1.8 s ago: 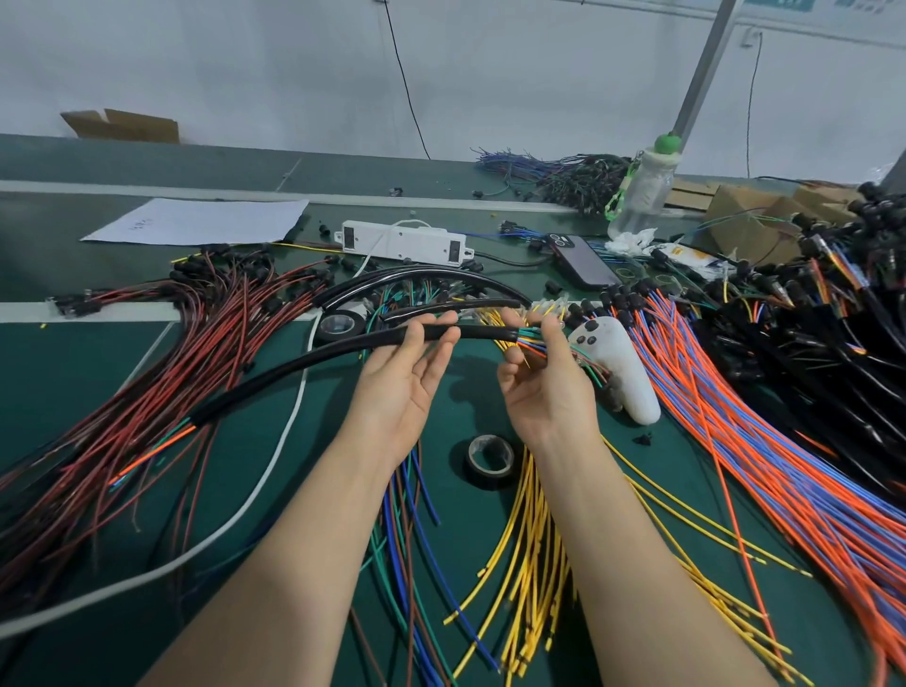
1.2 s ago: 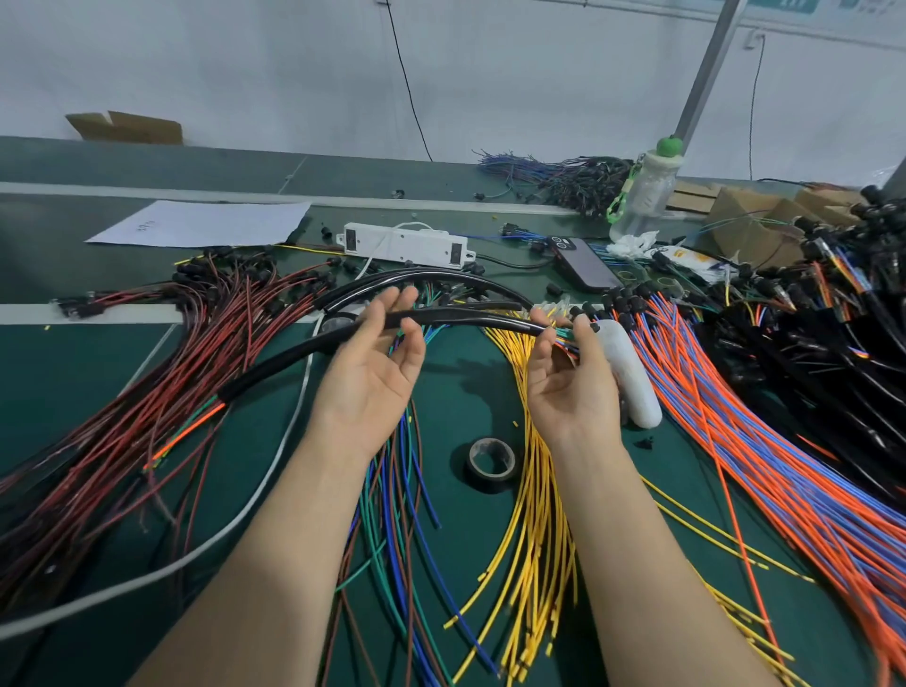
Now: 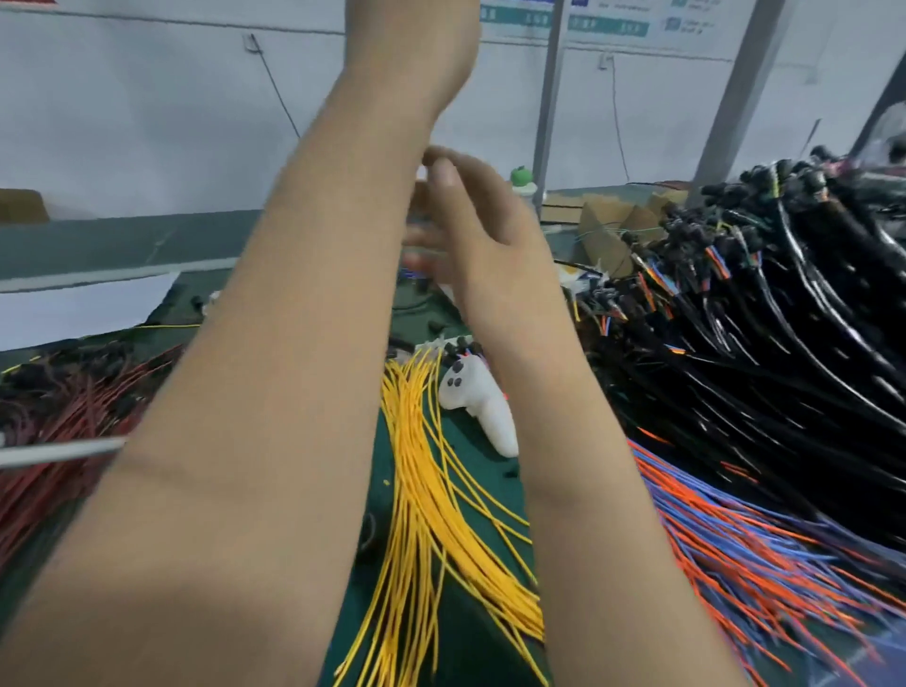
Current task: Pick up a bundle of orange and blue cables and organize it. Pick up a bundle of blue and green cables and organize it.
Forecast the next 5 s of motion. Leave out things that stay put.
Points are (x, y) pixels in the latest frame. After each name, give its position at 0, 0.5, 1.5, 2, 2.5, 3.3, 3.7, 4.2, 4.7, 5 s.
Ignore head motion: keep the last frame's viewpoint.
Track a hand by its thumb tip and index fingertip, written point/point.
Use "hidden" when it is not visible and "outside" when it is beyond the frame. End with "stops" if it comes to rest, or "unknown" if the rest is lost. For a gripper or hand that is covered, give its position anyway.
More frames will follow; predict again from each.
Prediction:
black-sleeved wire harness: (422, 177) (622, 47) (747, 362) hidden hidden hidden hidden hidden hidden hidden
bundle of yellow wires: (432, 510) (432, 510) (432, 510) (432, 510) (414, 536) (426, 551) (444, 512) (435, 416) (474, 489) (474, 489)
bundle of blue, green and brown wires: (188, 640) (188, 640) (188, 640) (188, 640) (188, 640) (188, 640) (188, 640) (203, 579) (277, 552) (293, 550)
short black sleeve tube: (330, 368) (330, 368) (330, 368) (330, 368) (330, 368) (330, 368) (330, 368) (330, 368) (341, 372) (345, 328)
long curved black sleeve tube: (300, 339) (300, 339) (300, 339) (300, 339) (300, 339) (300, 339) (300, 339) (300, 339) (300, 339) (282, 354)
right hand: (441, 167)/(415, 161) (618, 199)/(612, 176) (792, 376)/(781, 351) (530, 331)/(522, 338) (393, 454)/(410, 414) (398, 459)/(425, 426) (433, 439)/(439, 422) (460, 421)/(460, 417) (300, 447)/(324, 452) (301, 379)/(304, 410)

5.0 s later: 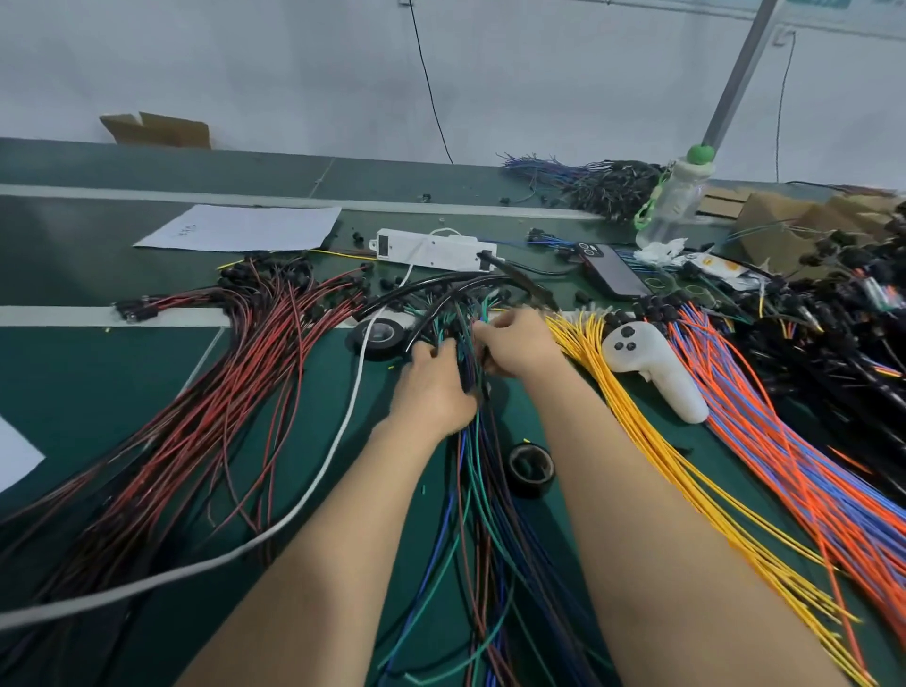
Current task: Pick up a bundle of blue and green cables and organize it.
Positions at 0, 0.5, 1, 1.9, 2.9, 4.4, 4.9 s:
bundle of blue, green and brown wires: (478, 467) (473, 464) (470, 485) stops
small bunch of multicolored wires with connectors: hidden (537, 300) (472, 405) (483, 425) (490, 428) (472, 416) (476, 418)
short black sleeve tube: (518, 279) (533, 299) (552, 326) stops
long curved black sleeve tube: (446, 295) (397, 290) (387, 322) stops
left hand: (477, 385)/(454, 353) (455, 318)/(458, 323) (482, 348)/(499, 350) (495, 368)/(509, 370) stops
right hand: (477, 319)/(480, 348) (578, 156)/(572, 159) (474, 356)/(463, 367) (493, 351)/(488, 363) (503, 358)/(496, 371) (506, 353)/(508, 367) (506, 349)/(500, 358)

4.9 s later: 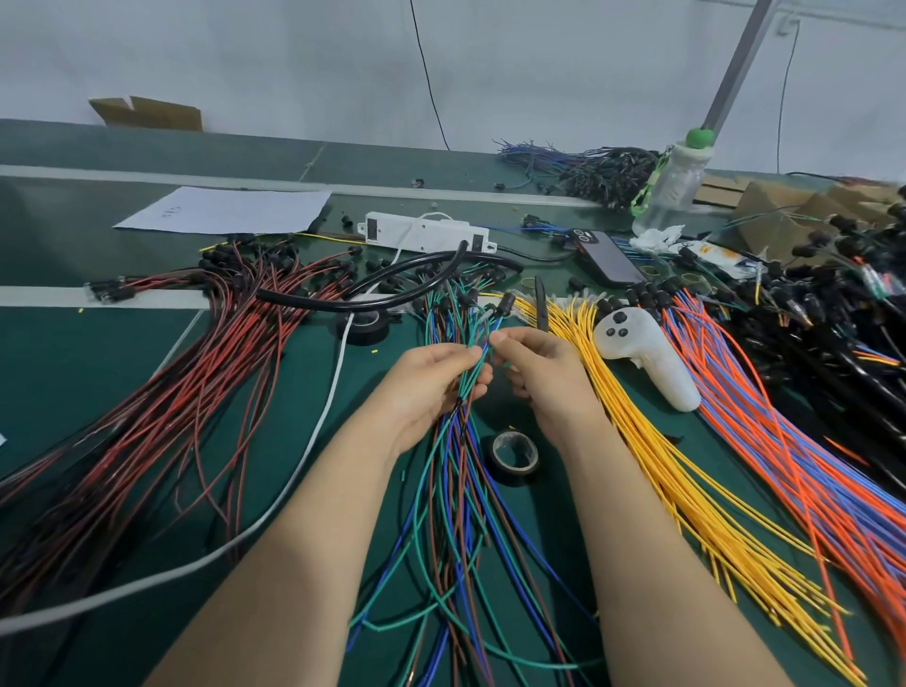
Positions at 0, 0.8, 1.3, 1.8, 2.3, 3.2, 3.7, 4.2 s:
small bunch of multicolored wires with connectors: (460, 404) (448, 405) (457, 407) (458, 404) (461, 405) (465, 413) (387, 309) (201, 307)
left hand: (480, 350)/(492, 357) (474, 345)/(482, 353) (475, 349)/(485, 362) (473, 333)/(486, 367) (477, 351)/(486, 365) (475, 341)/(489, 364) (386, 81)/(392, 95) (144, 111)/(150, 100)
right hand: (492, 332)/(485, 342) (489, 335)/(489, 354) (488, 338)/(500, 338) (496, 331)/(498, 343) (495, 339)/(515, 337) (485, 336)/(485, 360) (381, 302)/(374, 315) (292, 303)/(281, 321)

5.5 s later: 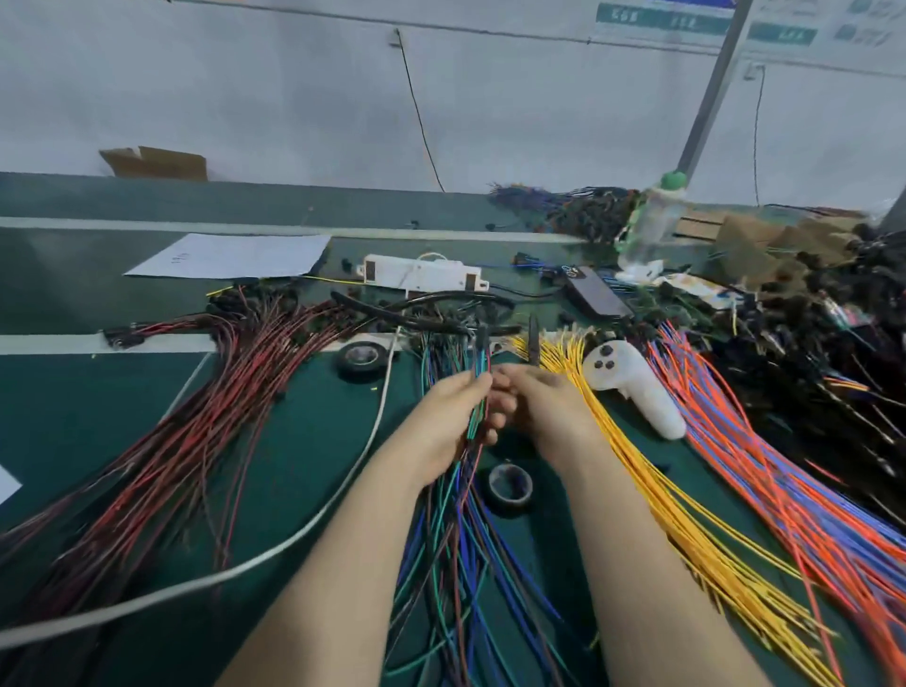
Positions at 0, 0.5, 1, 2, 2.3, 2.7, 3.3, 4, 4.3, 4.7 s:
small bunch of multicolored wires with connectors: (471, 432) (472, 449) (465, 433) (454, 410) (488, 437) (508, 463) (504, 470) (511, 463) (500, 462) (491, 454)
short black sleeve tube: (534, 343) (534, 343) (534, 343) (487, 263) (535, 339) stops
right hand: (502, 366)/(488, 379) (499, 370)/(492, 378) (555, 352)/(546, 354) (456, 348)/(462, 331) (562, 394)/(584, 377) (598, 378)/(591, 388) (595, 384)/(589, 396) (512, 396)/(509, 391) (506, 434)/(508, 413) (483, 427)/(499, 429)

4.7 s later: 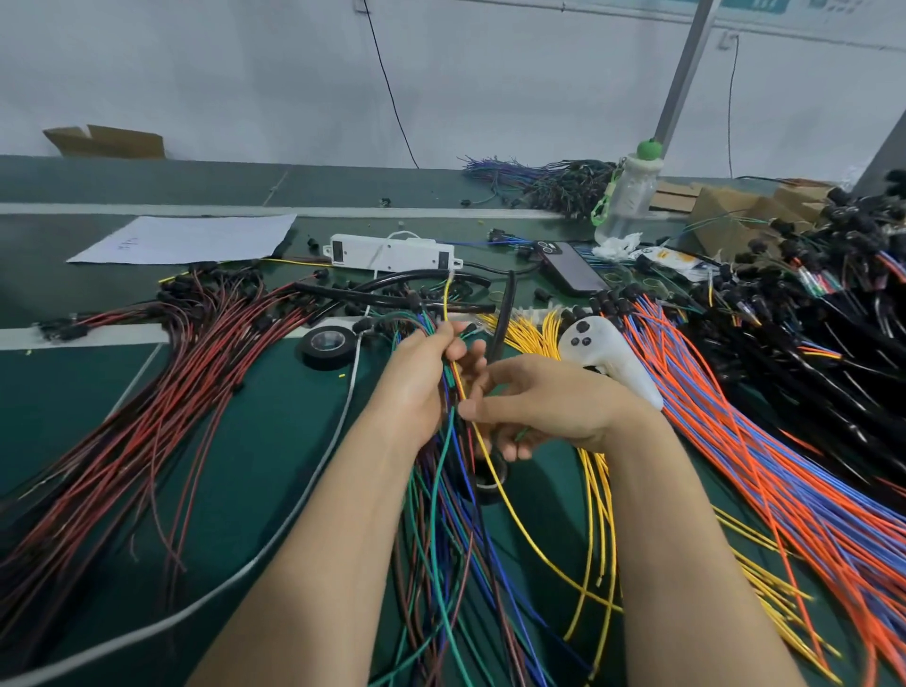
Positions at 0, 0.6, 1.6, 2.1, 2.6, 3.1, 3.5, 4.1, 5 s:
small bunch of multicolored wires with connectors: (464, 439) (451, 419) (462, 425) (462, 426) (462, 423) (462, 424) (463, 425) (462, 425) (628, 407)
left hand: (446, 321)/(464, 326) (426, 299)/(444, 309) (470, 357)/(491, 362) (474, 356)/(496, 355) (477, 353)/(497, 348) (473, 353)/(495, 350) (472, 353)/(494, 349) (470, 356)/(493, 358) (648, 297)/(661, 288)
right hand: (454, 411)/(471, 413) (428, 352)/(438, 395) (459, 375)/(457, 386) (461, 370)/(457, 379) (462, 373)/(458, 376) (462, 371)/(455, 377) (465, 366)/(456, 375) (461, 372)/(454, 382) (691, 380)/(687, 368)

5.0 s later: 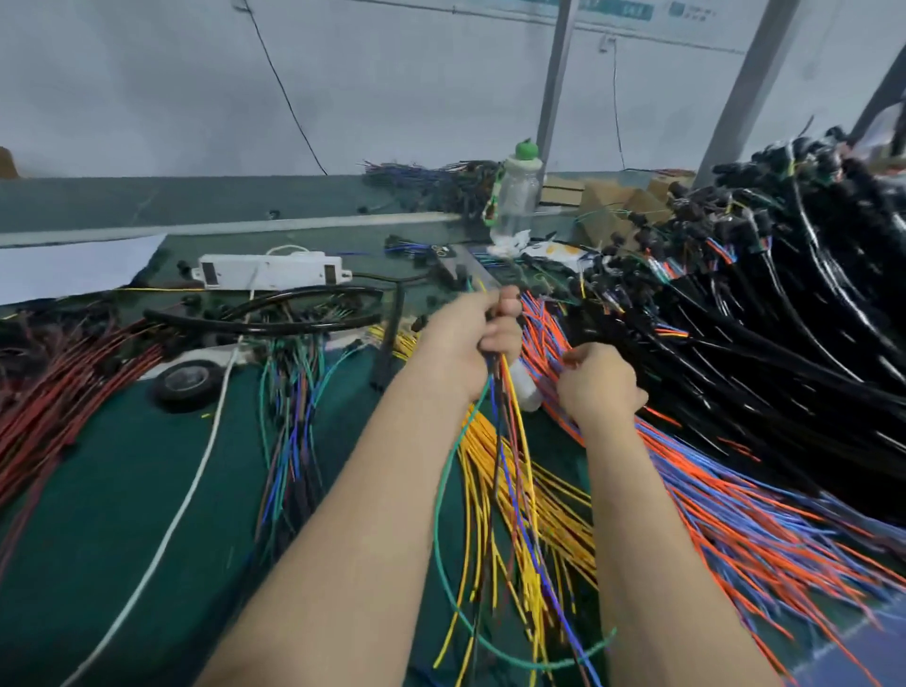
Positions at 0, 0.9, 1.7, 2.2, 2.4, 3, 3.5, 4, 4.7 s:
small bunch of multicolored wires with connectors: (500, 411) (414, 326) (397, 343) (386, 389) (373, 395) (369, 402) (381, 396) stops
left hand: (508, 300)/(515, 292) (359, 171)/(382, 192) (362, 347)/(386, 382) (339, 388)/(345, 411) (351, 379)/(361, 404) (336, 361)/(362, 380) (360, 394)/(366, 405) (361, 396)/(373, 385) (354, 398)/(364, 397)
right hand: (568, 373)/(566, 360) (393, 295)/(386, 323) (483, 240)/(461, 271) (461, 308)/(439, 336) (432, 312)/(414, 342) (428, 309)/(399, 344) (458, 319)/(428, 347) (469, 323)/(438, 348) (467, 323)/(431, 349)

